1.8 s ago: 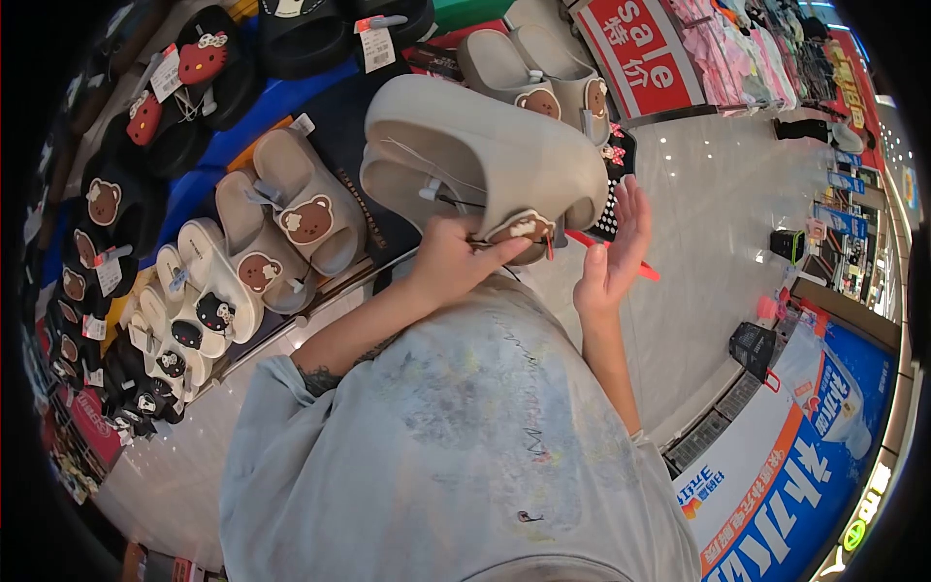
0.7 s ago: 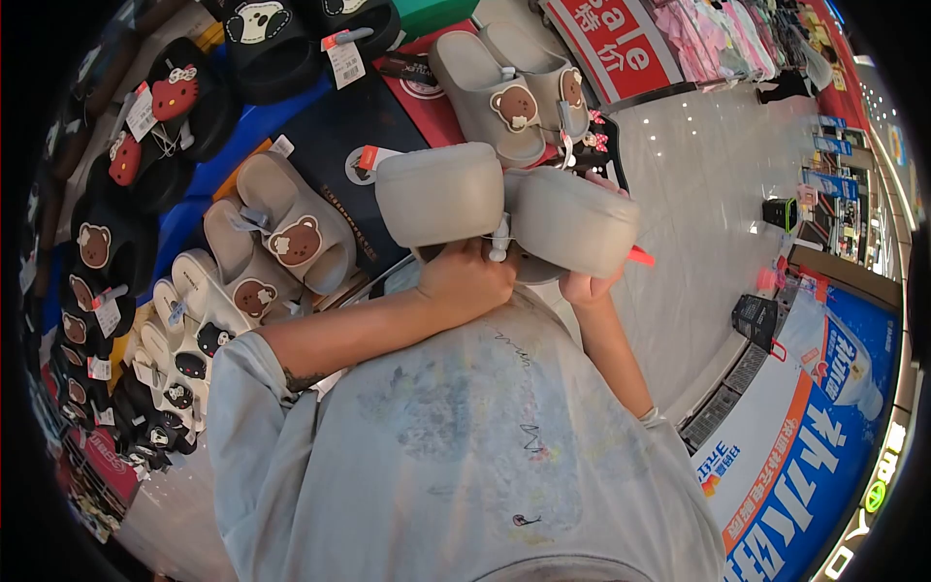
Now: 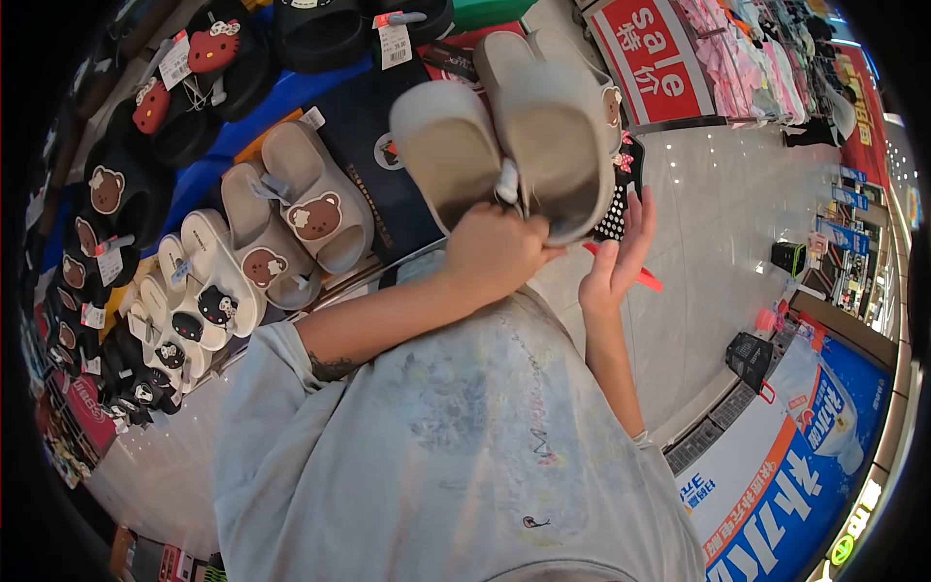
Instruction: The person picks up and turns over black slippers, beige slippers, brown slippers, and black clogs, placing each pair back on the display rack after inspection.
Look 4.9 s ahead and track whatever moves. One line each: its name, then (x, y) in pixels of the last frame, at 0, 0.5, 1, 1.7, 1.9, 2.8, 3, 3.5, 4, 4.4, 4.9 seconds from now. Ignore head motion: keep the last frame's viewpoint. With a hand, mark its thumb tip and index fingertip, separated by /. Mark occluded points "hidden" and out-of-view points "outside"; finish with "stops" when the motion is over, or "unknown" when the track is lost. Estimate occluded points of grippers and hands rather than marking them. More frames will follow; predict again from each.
beige bear slippers pair: (503, 157) (527, 132) (490, 138) (433, 208) (445, 186) (422, 162) (426, 161) stops
black shopping basket cart with red handle: (618, 196) (618, 196) (618, 196) (618, 196) (618, 196) (618, 196) (618, 196) (618, 196) (618, 196) (650, 196) (667, 218)
left hand: (556, 257)/(525, 249) (427, 70)/(477, 59) (408, 121)/(451, 100) (411, 131)/(479, 128) (401, 131)/(470, 127) (466, 181)/(446, 144) (474, 178)/(455, 122) (444, 136)/(425, 140) (548, 285)/(543, 272) (580, 293)/(585, 265) (557, 246)/(555, 237)
right hand: (608, 241)/(649, 196) (607, 224)/(577, 188) (572, 232)/(578, 188) (508, 293)/(548, 205) (514, 280)/(557, 199) (480, 176)/(471, 137) (485, 169)/(476, 132) (482, 155)/(481, 120) (458, 248)/(462, 246) (630, 269)/(634, 262) (617, 279)/(624, 273)

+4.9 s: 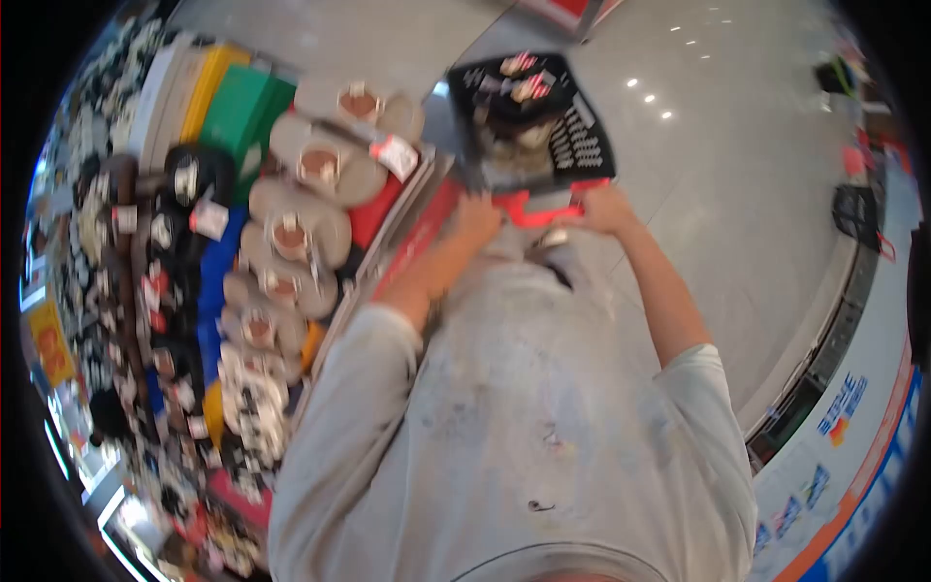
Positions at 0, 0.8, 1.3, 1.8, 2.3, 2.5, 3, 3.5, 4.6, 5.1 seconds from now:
black shopping basket cart with red handle: (531, 128) (530, 125) (512, 98) (482, 51) (454, 25) (432, 21) (382, 15) (362, 6) (374, 25) (374, 25)
black Minnie Mouse slippers pair: (521, 84) (521, 84) (521, 84) (521, 84) (521, 84) (521, 84) (521, 84) (521, 84) (369, 37) (319, 13)
left hand: (492, 223)/(490, 214) (548, 220)/(549, 210) (559, 195)/(556, 186) (538, 118)/(536, 111) (520, 64)/(510, 60) (509, 52)/(501, 50) (461, 21)/(452, 24) (418, 28)/(410, 29) (341, 24)/(341, 27) outside/(282, 2)
right hand: (558, 226)/(579, 209) (577, 215)/(581, 192) (571, 190)/(589, 174) (547, 104)/(564, 91) (528, 48)/(536, 36) (515, 38)/(522, 25) (462, 10)/outside (417, 7)/(431, 2) (363, 22)/(370, 21) outside

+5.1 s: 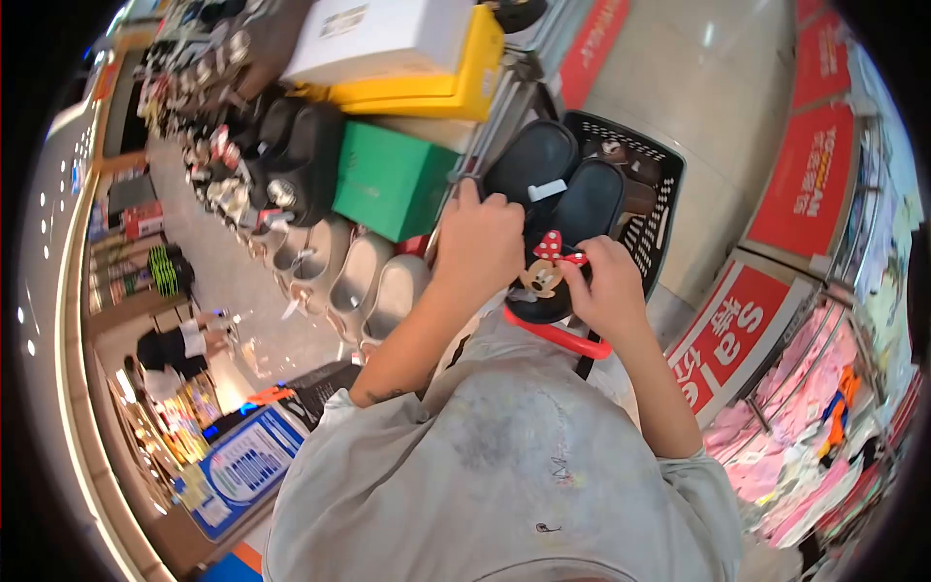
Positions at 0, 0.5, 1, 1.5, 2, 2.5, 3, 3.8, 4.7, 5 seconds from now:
black shopping basket cart with red handle: (618, 211) (618, 211) (618, 211) (618, 211) (618, 211) (595, 213) (598, 211) (633, 161) (676, 65) (687, 53)
black Minnie Mouse slippers pair: (550, 218) (424, 141) (428, 140) (406, 147) (373, 154) stops
left hand: (511, 235)/(507, 221) (348, 174)/(344, 157) (360, 150)/(354, 148) (369, 145)/(338, 129) (332, 212)/(301, 200) (569, 336)/(565, 324) (560, 304)/(542, 298) (592, 223)/(577, 223) (667, 125)/(652, 129) (667, 116)/(653, 122)
right hand: (566, 266)/(581, 253) (395, 178)/(407, 160) (404, 169)/(428, 147) (407, 191)/(420, 144) (470, 210)/(478, 158) (597, 327)/(603, 341) (580, 304)/(588, 319) (614, 235)/(617, 255) (691, 140)/(695, 163) (688, 132)/(690, 152)

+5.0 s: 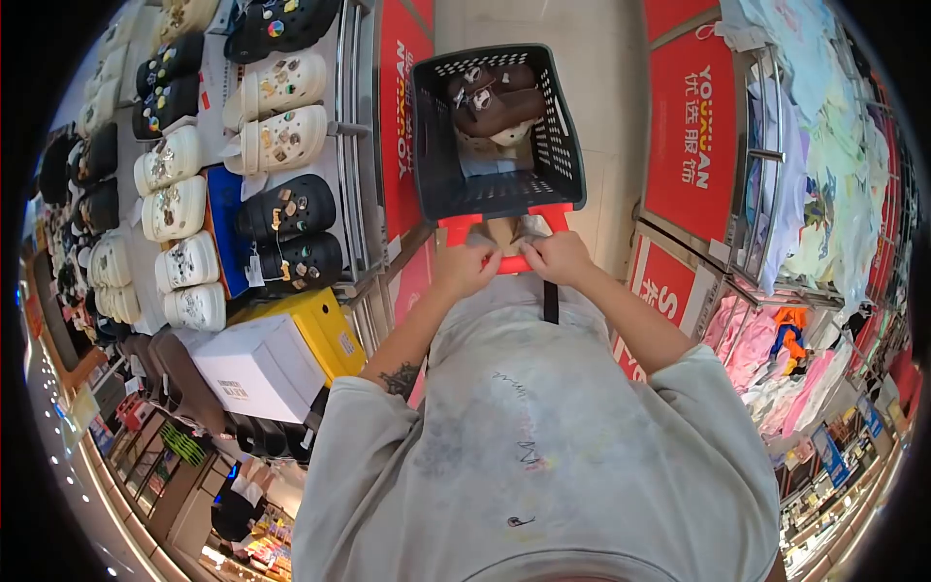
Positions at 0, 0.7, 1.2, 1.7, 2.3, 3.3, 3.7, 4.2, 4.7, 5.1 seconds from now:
black shopping basket cart with red handle: (498, 138) (491, 132) (491, 132) (491, 132) (491, 132) (491, 132) (486, 138) (482, 134) (479, 117) (458, 93)
brown puppy slippers pair: (495, 97) (495, 97) (502, 120) (513, 142) (261, 294) (235, 397) stops
left hand: (500, 256)/(490, 258) (473, 114)/(468, 117) (478, 93)/(481, 89) (470, 149)/(467, 141) (214, 434)/(209, 434) (247, 490)/(236, 489) (373, 477)/(351, 461) (481, 246)/(475, 222) (476, 215)/(467, 187) (427, 187)/(419, 172)
right hand: (527, 250)/(538, 260) (499, 140)/(503, 135) (483, 117)/(495, 117) (506, 178)/(529, 170) (267, 424)/(263, 408) (302, 411)/(271, 397) (532, 238)/(540, 223) (526, 234)/(529, 226) (516, 198)/(528, 190) (516, 152)/(527, 146)

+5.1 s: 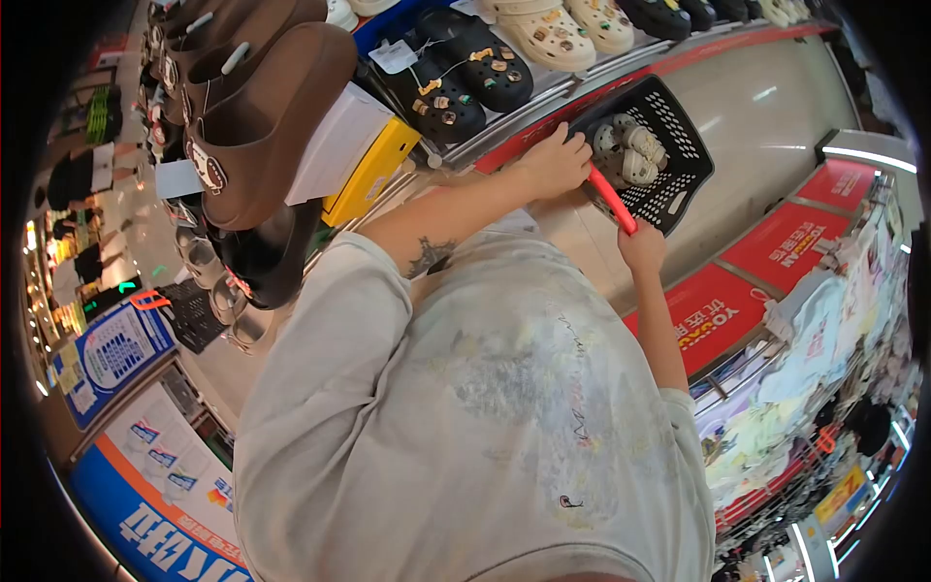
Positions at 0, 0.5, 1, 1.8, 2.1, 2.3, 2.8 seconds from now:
black shopping basket cart with red handle: (640, 157) (641, 144) (634, 129) (640, 110) stops
black clogs with charms pair: (451, 76) (451, 76) (454, 78) (481, 79) (488, 84) (488, 84) (475, 89)
left hand: (570, 176)/(578, 163) (536, 84)/(532, 71) (473, 70)/(449, 58) (493, 102)/(488, 108) (498, 117)/(488, 110) (504, 130)/(486, 99) (491, 105)/(494, 115)
right hand: (623, 226)/(630, 230) (649, 208)/(658, 216) (610, 175)/(627, 154) (542, 95)/(548, 87) (553, 105)/(561, 97) (554, 104)/(561, 97) (548, 84)/(548, 78)

